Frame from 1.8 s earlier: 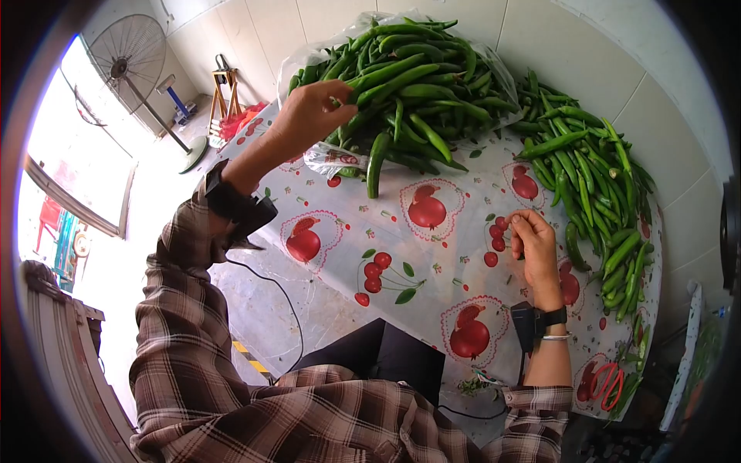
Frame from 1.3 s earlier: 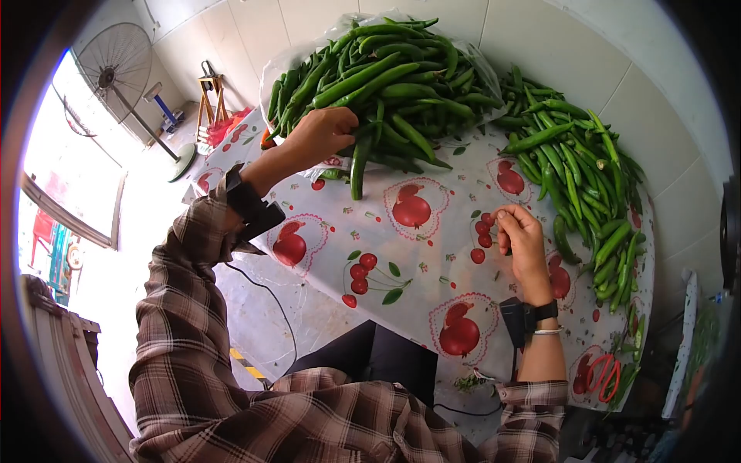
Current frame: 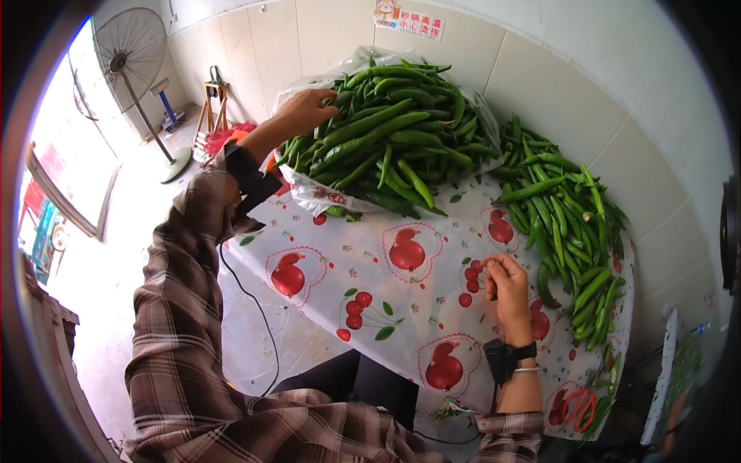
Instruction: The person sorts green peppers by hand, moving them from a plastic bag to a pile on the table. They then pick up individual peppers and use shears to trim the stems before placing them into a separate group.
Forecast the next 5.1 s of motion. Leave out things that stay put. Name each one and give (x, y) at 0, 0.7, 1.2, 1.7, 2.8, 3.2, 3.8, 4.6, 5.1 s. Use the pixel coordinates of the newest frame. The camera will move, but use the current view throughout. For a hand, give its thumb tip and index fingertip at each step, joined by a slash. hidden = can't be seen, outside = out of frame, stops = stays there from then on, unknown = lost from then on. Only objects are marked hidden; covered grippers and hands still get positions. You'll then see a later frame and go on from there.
left hand: (335, 111)/(332, 97) (354, 93)/(348, 97) (360, 73)/(347, 84) (359, 47)/(349, 46) (399, 87)/(373, 51) (392, 101)/(378, 49) (370, 75)/(359, 30) (380, 108)/(370, 57) (375, 122)/(374, 66)

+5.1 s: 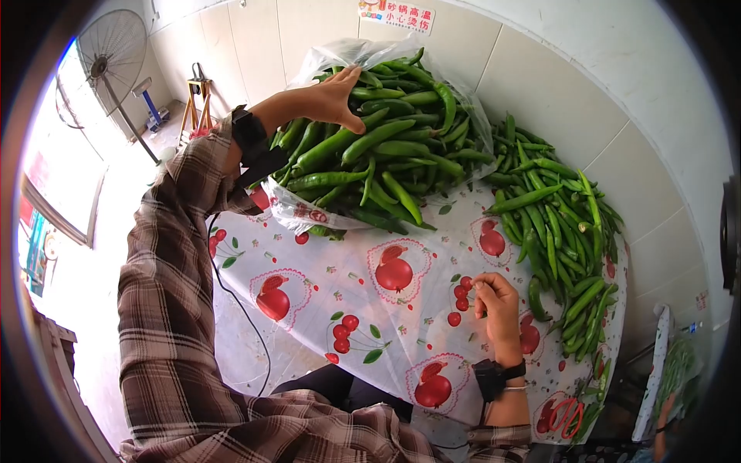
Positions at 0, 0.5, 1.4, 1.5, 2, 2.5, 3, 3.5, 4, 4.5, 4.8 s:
long straight green pepper: (377, 137) (377, 137) (389, 180) (397, 205) (414, 285) (414, 285) (414, 285) (419, 283) hidden hidden hidden
left hand: (358, 132)/(355, 66) (350, 134)/(357, 74) (353, 101)/(353, 48) (352, 94)/(351, 43) (351, 81)/(342, 36) (341, 88)/(335, 42) (343, 75)/(336, 44) (404, 288)/(418, 261) (377, 144)/(382, 107) (514, 280)/(520, 268) (486, 376)/(497, 371)

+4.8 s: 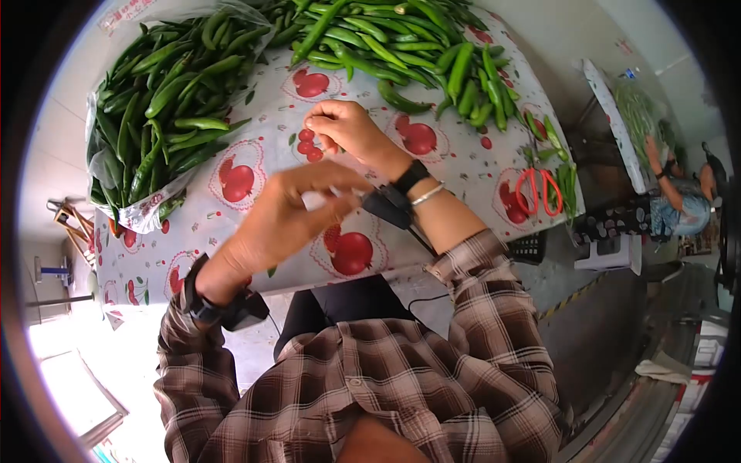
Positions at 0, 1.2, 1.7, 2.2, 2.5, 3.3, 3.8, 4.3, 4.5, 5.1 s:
left hand: (353, 204)/(366, 190) (430, 341)/(437, 325) (401, 449)/outside (391, 444)/(415, 437) outside (313, 270)/(339, 240) (274, 61)/(287, 35) (324, 38)/outside (320, 46)/(335, 5) (321, 49)/(325, 20)
right hand: (308, 120)/(308, 128) (261, 111)/(263, 122) (115, 258)/(114, 236) (106, 322)/(109, 300) (98, 339)/(106, 320) (272, 157)/(273, 170) (269, 174)/(272, 183) (272, 183)/(276, 188) stops

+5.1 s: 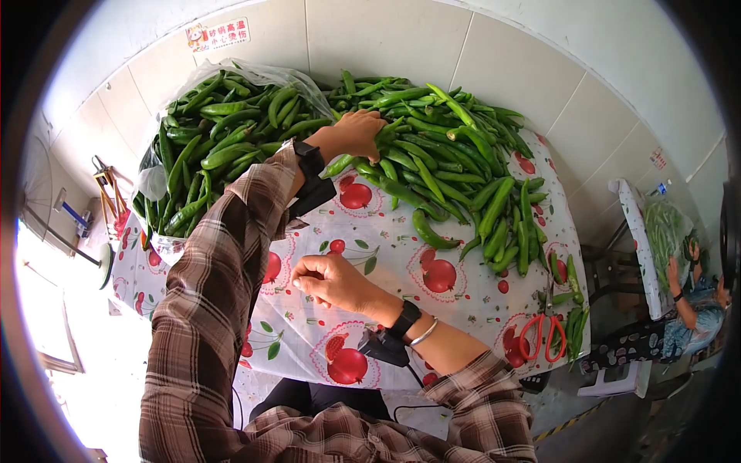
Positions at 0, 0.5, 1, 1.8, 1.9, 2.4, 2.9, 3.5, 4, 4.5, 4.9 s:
handful of green peppers: (366, 141) (361, 153) (280, 111) (208, 117) (208, 118) (210, 131) (205, 142) stops
thick light green pepper: hidden hidden (362, 175) (362, 175) (362, 175) (362, 175) (362, 175) (362, 175) (371, 181) (367, 206) (347, 209)
arched green pepper: hidden hidden (384, 170) (384, 170) (384, 170) (384, 170) (384, 170) (384, 170) (387, 172) (384, 195) (377, 196)
plump green pepper: (403, 193) (403, 193) (403, 193) (403, 193) (403, 193) (403, 193) (403, 193) (403, 193) (403, 193) (408, 229) (411, 230)
left hand: (372, 161)/(382, 130) (363, 177)/(368, 155) (290, 136)/(282, 113) (217, 136)/(201, 106) (218, 136)/(201, 103) (217, 138)/(200, 98) (306, 158)/(324, 131) (364, 199)/(374, 144) (361, 204)/(377, 152) (346, 216)/(367, 179) (293, 226)/(306, 203)

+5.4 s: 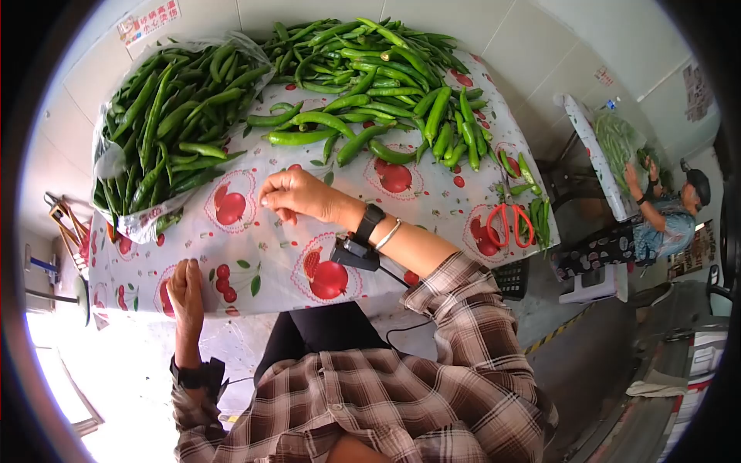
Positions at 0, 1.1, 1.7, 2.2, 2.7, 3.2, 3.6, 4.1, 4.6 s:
red-handled scissors: (509, 219) (503, 218) (518, 213) (294, 137) (208, 126) (203, 120) (223, 106) (353, 73) (368, 100)
right hand: (264, 201)/(262, 206) (505, 231)/(515, 218) (512, 217)/(513, 207) (286, 167)/(295, 158) (201, 143)/(215, 138) (198, 139)/(210, 134) (212, 125)/(224, 127) (340, 75)/(340, 90) (350, 104)/(357, 111)

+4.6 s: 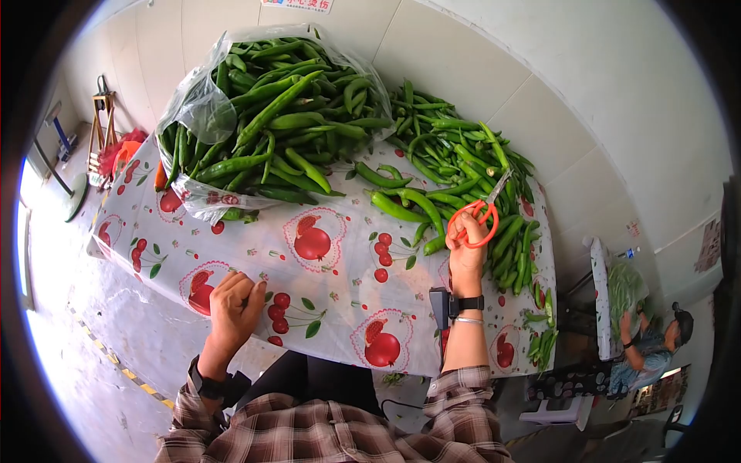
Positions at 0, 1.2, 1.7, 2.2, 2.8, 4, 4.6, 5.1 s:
red-handled scissors: (479, 215) (481, 224) (475, 225) (476, 225) (474, 224) (443, 218) (447, 217) (440, 220)
curved dark green pepper: (390, 170) (390, 170) (390, 170) (393, 172) (379, 180) (367, 234) (371, 214) (357, 174)
slender green pepper: (380, 179) (380, 179) (380, 179) (385, 183) (387, 199) (388, 228) stops
left hand: (260, 286)/(249, 301) (258, 284)/(247, 301) (371, 209)/(371, 198) (388, 174)/(397, 160) (364, 183)/(364, 178) (369, 192)/(370, 172) (356, 212)/(369, 201) (370, 173)/(368, 168)
right hand: (467, 213)/(468, 221) (466, 221)/(467, 224) (458, 222)/(456, 222) (460, 221)/(456, 222) (455, 221)/(455, 222) (422, 222)/(430, 220) (424, 221)/(431, 220) (419, 224)/(426, 221)

